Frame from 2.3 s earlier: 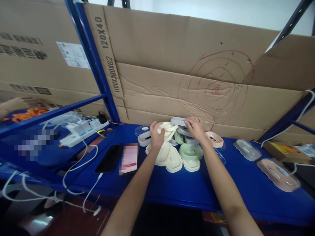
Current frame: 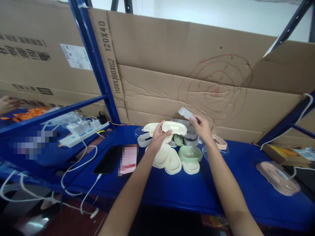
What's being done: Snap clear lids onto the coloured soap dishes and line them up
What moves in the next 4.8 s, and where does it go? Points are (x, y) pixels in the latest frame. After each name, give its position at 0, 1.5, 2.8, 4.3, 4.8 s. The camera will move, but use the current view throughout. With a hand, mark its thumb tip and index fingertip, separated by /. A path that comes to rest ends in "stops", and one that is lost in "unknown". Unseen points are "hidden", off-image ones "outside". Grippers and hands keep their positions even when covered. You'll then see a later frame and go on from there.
grey slotted soap dish: (188, 115) (197, 129) stops
cream soap dish base: (174, 128) (188, 146) (199, 148) stops
pink slotted soap dish: (278, 178) (245, 163) (174, 124) (208, 129) (212, 131)
cream soap dish base: hidden hidden (170, 131) (174, 142) (175, 144)
left hand: (172, 131)/(167, 121) (179, 141)/(180, 132) (166, 128)/(162, 120) (167, 152)/(172, 139) (169, 155)/(174, 141)
right hand: (191, 120)/(188, 119) (239, 161)/(247, 156) (184, 124)/(181, 119) (207, 131)/(209, 132) (209, 132)/(210, 130)

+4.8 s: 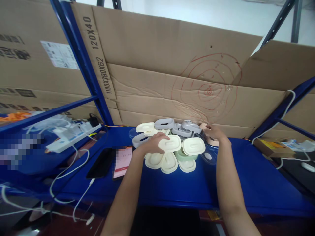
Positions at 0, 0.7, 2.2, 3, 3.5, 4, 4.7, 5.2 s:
pink slotted soap dish: (206, 128) (212, 132) (230, 143) stops
cream soap dish base: (170, 144) (170, 157) stops
cream soap dish base: (169, 163) (170, 163) (178, 189) (175, 185) (176, 185) (176, 184) (171, 189) hidden
cream soap dish base: (187, 165) (187, 165) (190, 166) (200, 176) (207, 178) (207, 173) stops
green slotted soap dish: (186, 155) (186, 155) (186, 155) (186, 155) (186, 155) (193, 160) (176, 171) (172, 179)
left hand: (165, 154)/(169, 140) (176, 175)/(179, 159) (169, 202)/(169, 198) (165, 194)/(167, 192) (169, 197)/(174, 190) (171, 195)/(174, 195) (168, 196)/(173, 183) (167, 198)/(167, 190)
right hand: (204, 129)/(204, 128) (210, 137)/(211, 130) (193, 175)/(191, 171) (211, 191)/(207, 185) (212, 193)/(207, 181) (196, 173)/(193, 165) (176, 198)/(171, 186) (185, 198)/(176, 194)

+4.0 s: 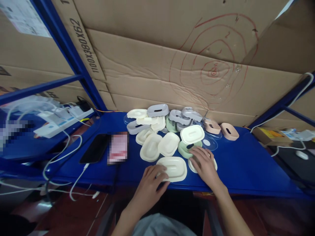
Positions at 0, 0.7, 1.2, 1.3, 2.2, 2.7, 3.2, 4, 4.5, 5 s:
cream soap dish base: (192, 134) (192, 134) (192, 134) (192, 134) (190, 149) (183, 147) stops
cream soap dish base: (172, 169) (166, 173) hidden hidden hidden hidden hidden hidden hidden hidden
green slotted soap dish: (190, 148) (169, 159) (165, 167) (165, 167) (168, 170) (166, 171) (170, 171) (168, 172) (169, 171) (171, 170)
clear plastic lid: (209, 143) (209, 143) (209, 143) (209, 143) (209, 143) (199, 138) (210, 139) (173, 173) (172, 170) (175, 168)
left hand: (166, 180)/(168, 180) (163, 180)/(168, 169) (162, 181)/(162, 175) (162, 181)/(162, 175) (161, 181)/(166, 177) (164, 183)/(165, 180) (170, 186)/(173, 178) (168, 181)/(166, 163) stops
right hand: (192, 160)/(190, 152) (171, 183)/(166, 172) (179, 182)/(171, 179) (180, 184)/(172, 178) (195, 169)/(193, 155) (204, 149)/(203, 148) (217, 142)/(216, 140) (191, 175)/(186, 163) (181, 179)/(177, 164) (186, 178)/(179, 163)

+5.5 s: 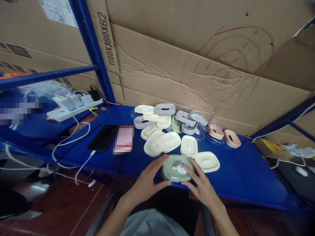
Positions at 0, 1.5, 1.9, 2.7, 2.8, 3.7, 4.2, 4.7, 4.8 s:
cream soap dish base: (189, 146) (179, 162) (180, 162) (168, 166) (166, 169) hidden hidden hidden hidden
green slotted soap dish: (178, 168) (232, 159) stops
clear plastic lid: (179, 168) (233, 157) stops
grey slotted soap dish: (186, 119) (185, 116) (186, 116) (180, 166) (179, 166) (179, 170) stops
clear plastic lid: hidden hidden hidden (189, 123) (189, 123) (189, 123) (178, 167) stops
left hand: (168, 181)/(168, 158) (177, 177)/(176, 173) (175, 175)/(175, 173) (167, 179)/(175, 160) (168, 179)/(176, 163) (169, 183)/(175, 168) (170, 182)/(169, 152) (171, 181)/(172, 156) (171, 182)/(172, 156)
right hand: (186, 181)/(185, 166) (185, 126)/(184, 123) (184, 127)/(182, 121) (186, 180)/(180, 171) (183, 181)/(176, 172) (180, 125)/(184, 114) (183, 179)/(181, 160) (179, 183)/(177, 163) (180, 183)/(178, 165)

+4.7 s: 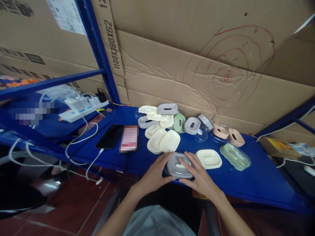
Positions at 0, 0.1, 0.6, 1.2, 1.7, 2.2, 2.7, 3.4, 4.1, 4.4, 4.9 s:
cream soap dish base: (170, 142) (170, 142) (170, 142) (180, 160) (180, 161) (176, 169) hidden hidden hidden hidden hidden
cream soap dish base: (209, 159) (209, 159) (209, 159) (209, 159) (209, 159) (209, 159) (209, 159) (209, 159) (209, 159) (209, 159) (205, 165)
grey slotted soap dish: (180, 167) (182, 165) (268, 172) (260, 166) stops
clear plastic lid: (180, 165) (182, 164) (269, 170) (261, 165) stops
grey slotted soap dish: (192, 125) (192, 125) (192, 125) (192, 125) (194, 130) (179, 162) (178, 161) (176, 160) (177, 162) (201, 164) (294, 193)
clear plastic lid: (201, 134) (201, 134) (201, 134) (201, 134) (201, 134) (201, 134) (192, 139) (177, 159) (177, 161) (202, 163) (295, 191)
left hand: (174, 177)/(175, 153) (174, 178)/(175, 153) (174, 172)/(179, 157) (173, 170)/(177, 166) (169, 167)/(174, 165) (169, 168)/(175, 162) (171, 169)/(173, 167) (171, 168)/(170, 149) (172, 171)/(172, 152) (175, 171)/(174, 151) (196, 175)/(200, 166)
right hand: (181, 179)/(179, 160) (183, 179)/(181, 161) (259, 172)/(280, 169) (204, 141)/(203, 133) (196, 143)/(194, 135) (186, 177)/(183, 165) (192, 154)/(191, 143) (182, 171)/(179, 157) (180, 175)/(178, 158) (204, 178)/(209, 163) (287, 193)/(305, 193)

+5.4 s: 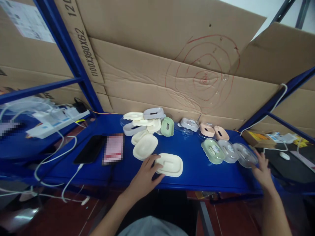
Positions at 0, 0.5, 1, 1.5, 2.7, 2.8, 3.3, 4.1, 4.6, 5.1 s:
cream soap dish base: (169, 165) (164, 165) (164, 164) (165, 165) (163, 171) hidden hidden hidden hidden hidden
grey slotted soap dish: (258, 168) (243, 156) stops
clear plastic lid: (259, 167) (243, 155) stops
green slotted soap dish: (167, 127) (167, 127) (176, 129) (178, 147) (168, 163) (168, 163) (168, 162) (170, 166) stops
clear plastic lid: hidden hidden hidden (183, 129) (183, 129) (183, 129) (185, 128) (169, 162) (168, 165) (169, 166)
left hand: (161, 174)/(164, 170) (158, 173)/(158, 171) (160, 175)/(160, 173) (161, 175)/(162, 171) (162, 174)/(165, 164) (161, 174)/(164, 164) (161, 174)/(164, 163) (161, 175)/(161, 153) (160, 176)/(162, 155) (161, 177)/(162, 156)

